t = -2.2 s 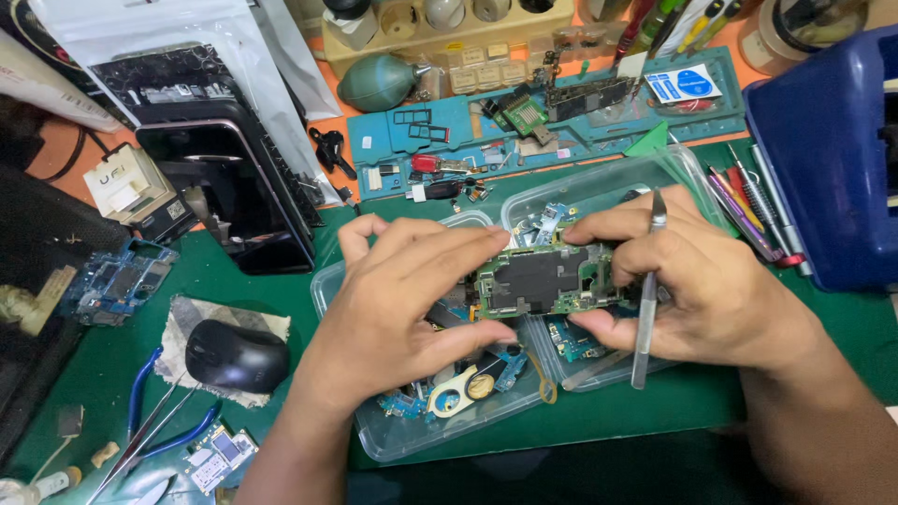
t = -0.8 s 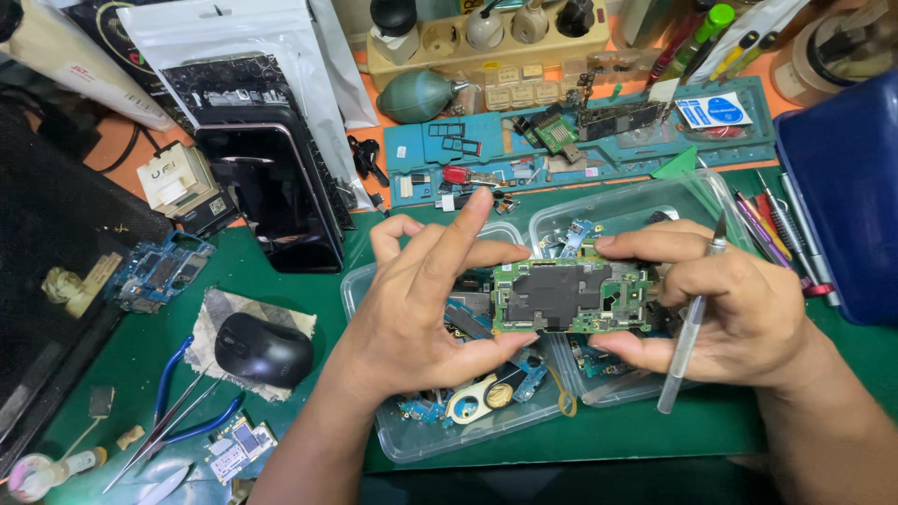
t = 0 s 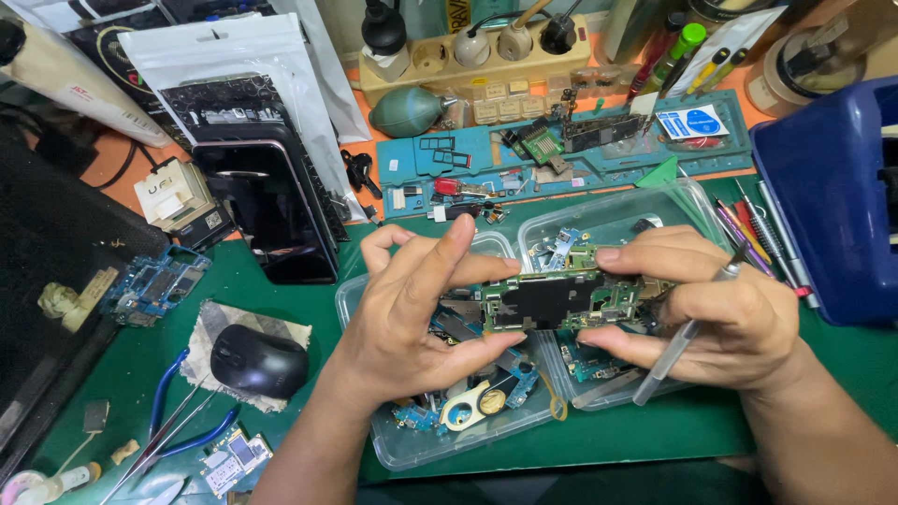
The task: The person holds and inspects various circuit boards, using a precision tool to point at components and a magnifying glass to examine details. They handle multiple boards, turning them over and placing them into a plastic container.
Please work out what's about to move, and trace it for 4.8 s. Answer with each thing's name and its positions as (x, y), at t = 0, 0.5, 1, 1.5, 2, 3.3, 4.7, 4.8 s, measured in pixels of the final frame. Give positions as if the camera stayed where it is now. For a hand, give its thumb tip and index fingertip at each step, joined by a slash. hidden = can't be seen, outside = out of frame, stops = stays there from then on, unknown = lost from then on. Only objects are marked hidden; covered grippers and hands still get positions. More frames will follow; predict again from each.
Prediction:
silver precision craft knife: (688, 331) (687, 327) (613, 304) (586, 358) (577, 347) (588, 340) (596, 360) (602, 360)
green circuit board with black film: (558, 300) (551, 316) (460, 269) (458, 272) (468, 265) (471, 264) (465, 279) (468, 281)
left hand: (524, 330)/(462, 227) (448, 286)/(515, 281) (432, 283)/(460, 232) (467, 302)/(462, 195) (486, 318)/(461, 199) (494, 315)/(459, 198) (461, 288)/(476, 205) (467, 289)/(486, 210)
right hand: (589, 347)/(677, 323) (594, 368)/(667, 314) (533, 284)/(572, 244) (513, 321)/(549, 322) (502, 317)/(541, 312) (508, 316)/(566, 313) (528, 305)/(585, 340) (533, 308)/(598, 345)

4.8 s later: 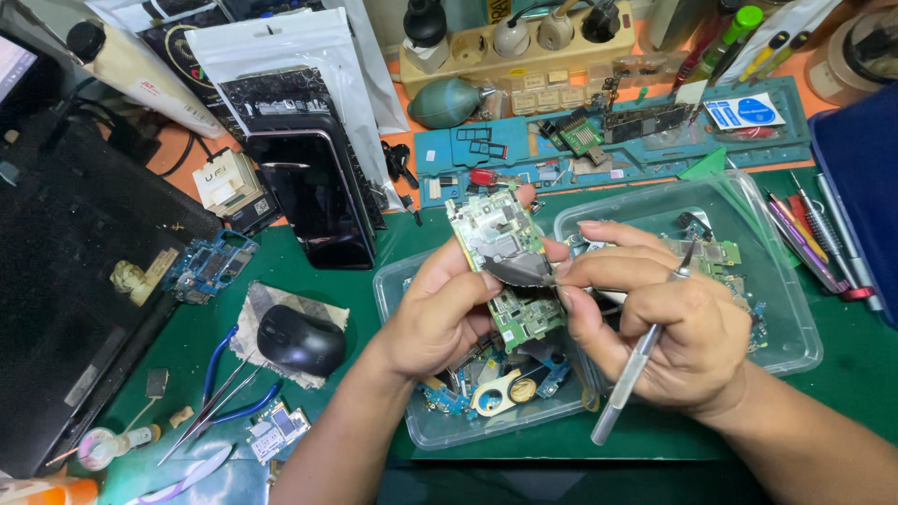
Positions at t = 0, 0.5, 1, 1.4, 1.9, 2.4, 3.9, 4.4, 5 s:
silver precision craft knife: (643, 348) (639, 362) (658, 365) (657, 360) (616, 365) (845, 206) (650, 323) (657, 326) (670, 316)
narrow dark green circuit board: hidden hidden hidden hidden (725, 308) (725, 308) (569, 291) (572, 295) (564, 286)
left hand: (505, 275)/(526, 198) (496, 285)/(529, 219) (506, 296)/(536, 222) (506, 296)/(535, 212) (510, 299)/(538, 236) (512, 297)/(510, 205) (561, 318)/(552, 265) (568, 325)/(555, 272) (557, 314)/(544, 265)
right hand: (572, 295)/(639, 333) (575, 310)/(652, 341) (584, 310)/(665, 351) (585, 311)/(660, 353) (544, 327)/(590, 340) outside/(797, 142) (575, 313)/(585, 257) (580, 324)/(587, 263) (581, 311)/(596, 246)

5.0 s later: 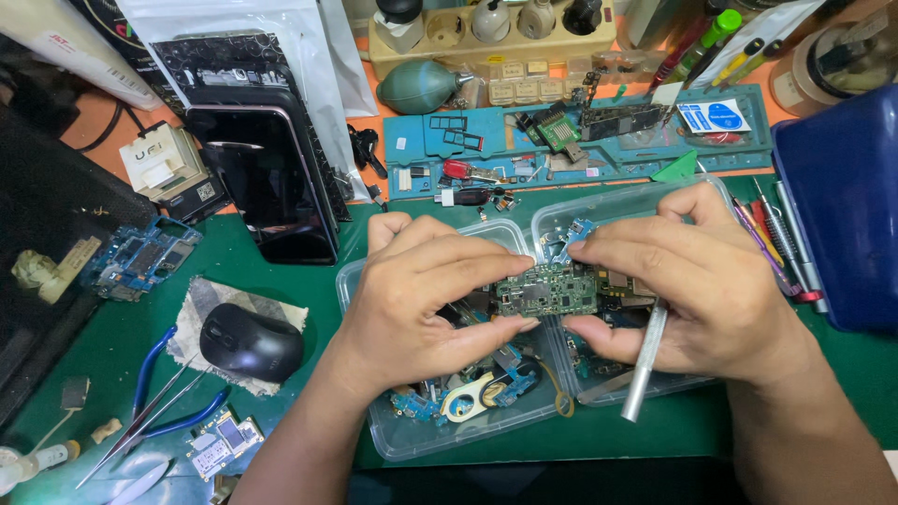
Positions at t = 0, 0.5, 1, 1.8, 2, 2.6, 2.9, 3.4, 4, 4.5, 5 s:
silver precision craft knife: (655, 325) (660, 329) (659, 331) (650, 332) (651, 332) (752, 281) (656, 269) (617, 275) (673, 272) (712, 274) (679, 328)
narrow dark green circuit board: (547, 292) (548, 294) (547, 294) (551, 282) (549, 286) (464, 285) (481, 303) hidden hidden hidden hidden
light green circuit board with metal shields: (624, 286) (624, 286) (624, 286) (624, 286) (624, 286) (624, 286) (624, 286) (640, 267) (668, 255) (676, 246) (615, 285)
square metal shield cover: (664, 275) (664, 275) (664, 275) (664, 275) (664, 275) (664, 275) (665, 272) (667, 267) (670, 262) (687, 254) (613, 286)
left hand: (539, 321)/(526, 269) (541, 320)/(525, 268) (539, 318)/(526, 269) (502, 279)/(457, 318) (492, 276)/(445, 312) (492, 297)/(480, 282) (525, 305)/(517, 298) (522, 291)/(519, 284) (520, 285)/(520, 280) (522, 288)/(527, 252) (550, 344)/(533, 226)
right hand: (562, 317)/(582, 249) (566, 320)/(587, 255) (566, 318)/(585, 256) (555, 318)/(580, 248) (560, 320)/(580, 250) (650, 253)/(652, 219) (611, 289)/(615, 231) (602, 257)/(564, 218) (658, 300)/(645, 226) (662, 299)/(666, 210) (579, 304)/(596, 234)

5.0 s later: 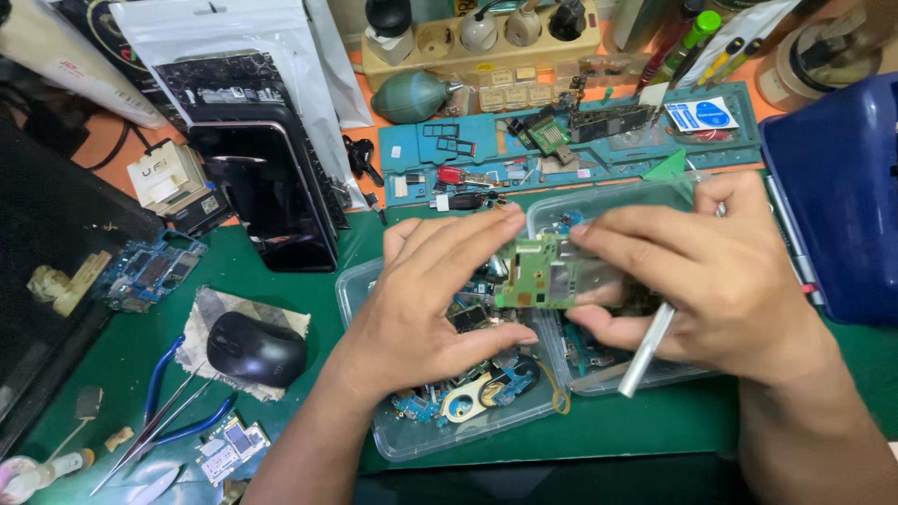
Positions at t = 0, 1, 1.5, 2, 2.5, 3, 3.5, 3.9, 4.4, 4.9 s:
silver precision craft knife: (662, 320) (699, 301) (675, 297) (779, 355) (628, 389) (648, 412) (627, 403) (629, 421) (649, 424) (615, 430)
light green circuit board with metal shields: (572, 274) (542, 280) (539, 283) (493, 282) (462, 281) (456, 291) (438, 304) (432, 301) (444, 305) (471, 308)
square metal shield cover: (595, 281) (567, 284) (564, 283) (528, 272) (515, 263) (518, 268) (508, 278) (503, 278) (511, 276) (525, 282)
left hand: (540, 340)/(518, 226) (524, 329)/(416, 187) (515, 331)/(404, 167) (501, 335)/(445, 263) (494, 328)/(426, 263) (497, 325)/(426, 269) (493, 330)/(412, 277) (491, 328)/(406, 270) (502, 332)/(415, 273) (515, 330)/(430, 272)
right hand: (567, 301)/(580, 232) (579, 314)/(611, 213) (584, 323)/(595, 221) (791, 314)/(669, 219) (558, 341)/(570, 322) (570, 379)/(550, 348) (581, 373)/(556, 342) (560, 374)/(540, 343) (560, 365)/(544, 343) (553, 359)/(539, 327)

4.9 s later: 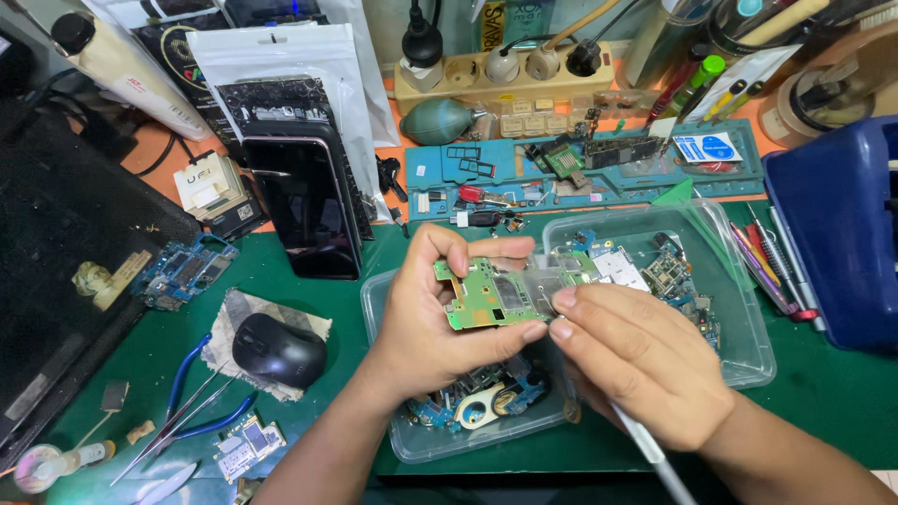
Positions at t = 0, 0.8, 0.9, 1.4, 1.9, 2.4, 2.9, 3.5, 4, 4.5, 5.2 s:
silver precision craft knife: (629, 424) (642, 421) (630, 421) (661, 387) (603, 373) (615, 390) (762, 342) (792, 331) (782, 334) (778, 336) (775, 337)
light green circuit board with metal shields: (516, 289) (510, 285) (506, 283) (506, 280) (531, 299) (519, 294) (528, 286) stops
square metal shield cover: (547, 286) (541, 280) (539, 279) (536, 278) (543, 275) (549, 272) (648, 264) (669, 269) (660, 275) stops
left hand: (537, 330)/(461, 275) (534, 328)/(456, 275) (534, 324)/(458, 272) (530, 326)/(462, 253) (537, 343)/(501, 232) (550, 340)/(509, 257) (526, 332)/(495, 253) (521, 334)/(487, 249) (520, 332)/(487, 252) stops
right hand: (571, 359)/(560, 328) (570, 361)/(557, 335) (563, 357)/(553, 335) (594, 332)/(587, 304) (556, 349)/(557, 327) (558, 326)/(591, 328) (681, 271)/(779, 284) (724, 267)/(801, 277) (713, 265)/(792, 285) (710, 268)/(795, 288) (708, 271)/(792, 289)

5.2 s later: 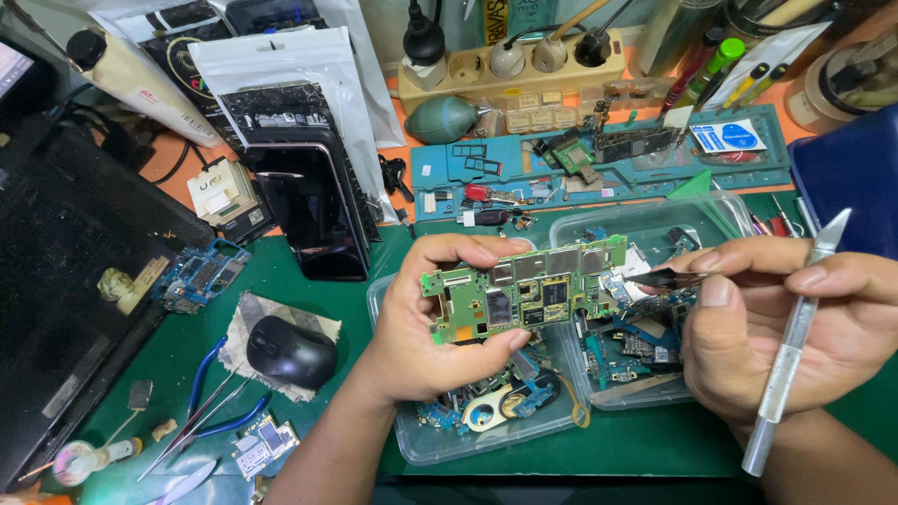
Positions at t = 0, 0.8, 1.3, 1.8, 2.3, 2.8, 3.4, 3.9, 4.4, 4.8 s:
silver precision craft knife: (793, 344) (789, 348) (776, 345) (757, 347) (719, 369) (699, 370) (664, 369) (656, 373) (680, 366) (687, 363)
light green circuit board with metal shields: (523, 289) (523, 290) (521, 283) (507, 264) (512, 249) (517, 292) (533, 318) (537, 317) (535, 315) (538, 305)
square metal shield cover: (666, 281) (669, 272) (663, 279) (638, 279) (602, 287) (560, 314) (551, 320) (552, 328) (554, 326) hidden
left hand: (521, 339)/(484, 262) (521, 336)/(484, 264) (521, 333)/(482, 255) (486, 300)/(468, 232) (479, 271)/(467, 245) (509, 304)/(524, 272) (524, 334)/(499, 350) (531, 325)/(510, 349) (530, 326)/(519, 341) (529, 322)/(530, 330)
right hand: (720, 272)/(811, 292) (710, 284)/(806, 296) (671, 273)/(803, 287) (654, 294)/(726, 272) (627, 299)/(687, 293) (600, 308)/(650, 291) (575, 319)/(622, 303) (570, 324)/(623, 310) (582, 330)/(641, 297) (579, 326)/(644, 295)

